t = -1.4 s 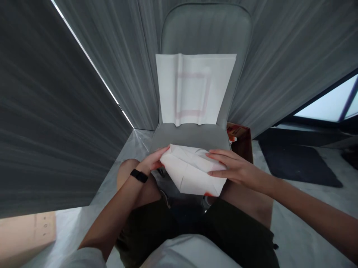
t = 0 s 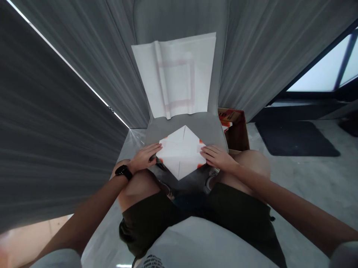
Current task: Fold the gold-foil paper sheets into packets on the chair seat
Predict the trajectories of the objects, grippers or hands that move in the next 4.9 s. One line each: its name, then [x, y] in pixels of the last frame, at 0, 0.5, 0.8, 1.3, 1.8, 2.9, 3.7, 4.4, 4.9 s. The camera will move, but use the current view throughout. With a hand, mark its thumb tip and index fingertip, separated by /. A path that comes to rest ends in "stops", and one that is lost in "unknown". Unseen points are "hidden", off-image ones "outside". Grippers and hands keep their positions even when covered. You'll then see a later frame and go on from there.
folded white, orange and gold-foil paper: [182, 153] [187, 149] [186, 151] [186, 149] [186, 138] stops
left hand: [157, 159]/[164, 148] [167, 161]/[167, 153] [165, 163]/[166, 152] [162, 152]/[165, 149] [164, 143]/[163, 148] [163, 144]/[162, 148] [161, 142]/[161, 143] [162, 144]/[162, 140] [173, 147]/[175, 138]
right hand: [206, 158]/[199, 154] [210, 150]/[202, 146] [206, 156]/[200, 152] [207, 152]/[201, 149] [208, 140]/[209, 147] [208, 139]/[210, 143] [181, 148]/[182, 141] stops

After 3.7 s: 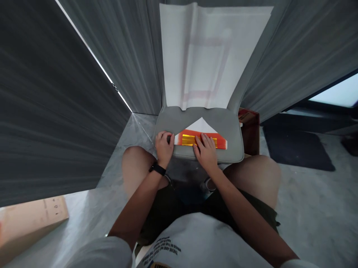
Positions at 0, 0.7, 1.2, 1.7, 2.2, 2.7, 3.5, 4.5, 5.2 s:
left hand: [173, 135]/[172, 136] [173, 136]/[173, 133] [188, 143]/[190, 133] [187, 144]/[183, 132] [186, 142]/[182, 132] [186, 141]/[181, 130] [190, 142]/[182, 130] [196, 143]/[195, 129] [201, 143]/[199, 132]
right hand: [194, 144]/[194, 137] [195, 144]/[194, 137] [195, 143]/[194, 136] [197, 146]/[200, 135] [213, 145]/[218, 135] [217, 143]/[220, 134] [223, 144]/[222, 144] [220, 145]/[216, 139] [222, 146]/[217, 140]

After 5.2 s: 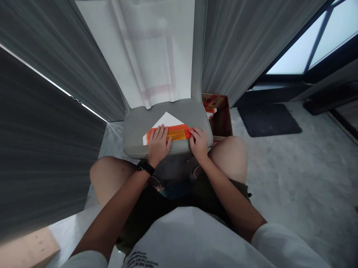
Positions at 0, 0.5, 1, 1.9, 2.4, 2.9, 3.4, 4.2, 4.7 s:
left hand: [170, 138]/[167, 128] [188, 146]/[190, 135] [187, 146]/[190, 136] [188, 147]/[190, 137] [174, 150]/[180, 138] [148, 152]/[148, 139] [148, 140]/[145, 134] [155, 137]/[153, 129] [161, 130]/[159, 129]
right hand: [192, 136]/[187, 131] [193, 134]/[188, 130] [194, 142]/[189, 135] [191, 146]/[191, 136] [191, 144]/[190, 136] [191, 144]/[190, 135] [193, 143]/[192, 134] [180, 128]/[184, 122] [171, 125]/[176, 126]

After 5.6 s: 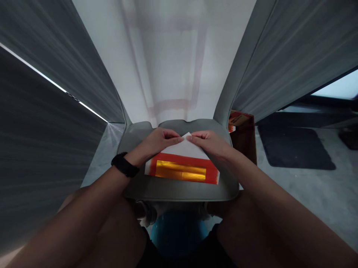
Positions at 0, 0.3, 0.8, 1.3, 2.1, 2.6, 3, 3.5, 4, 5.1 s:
folded white, orange and gold-foil paper: [183, 160] [181, 158] [181, 155] [179, 155] [167, 141] [166, 137] [169, 136] [169, 135] [170, 136] [187, 144]
left hand: [183, 139]/[182, 144] [181, 135]/[180, 140] [180, 132]/[180, 139] [178, 130]/[177, 138] [160, 117]/[162, 122] [157, 111]/[158, 115] [158, 112]/[158, 115] [156, 112]/[156, 115] [157, 112]/[157, 117] [170, 126]/[171, 131]
right hand: [184, 137]/[185, 145] [183, 132]/[184, 141] [181, 128]/[184, 141] [182, 128]/[189, 142] [183, 141]/[182, 148] [191, 141]/[195, 146] [197, 143]/[196, 144] [198, 136]/[198, 139] [192, 136]/[192, 141] [189, 147]/[190, 149]

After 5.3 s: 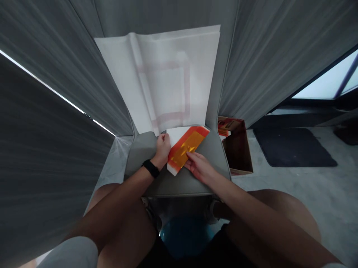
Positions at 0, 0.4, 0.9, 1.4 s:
right hand: [183, 151]/[184, 151] [178, 154]/[178, 156] [177, 155]/[175, 157] [173, 159]/[172, 162]

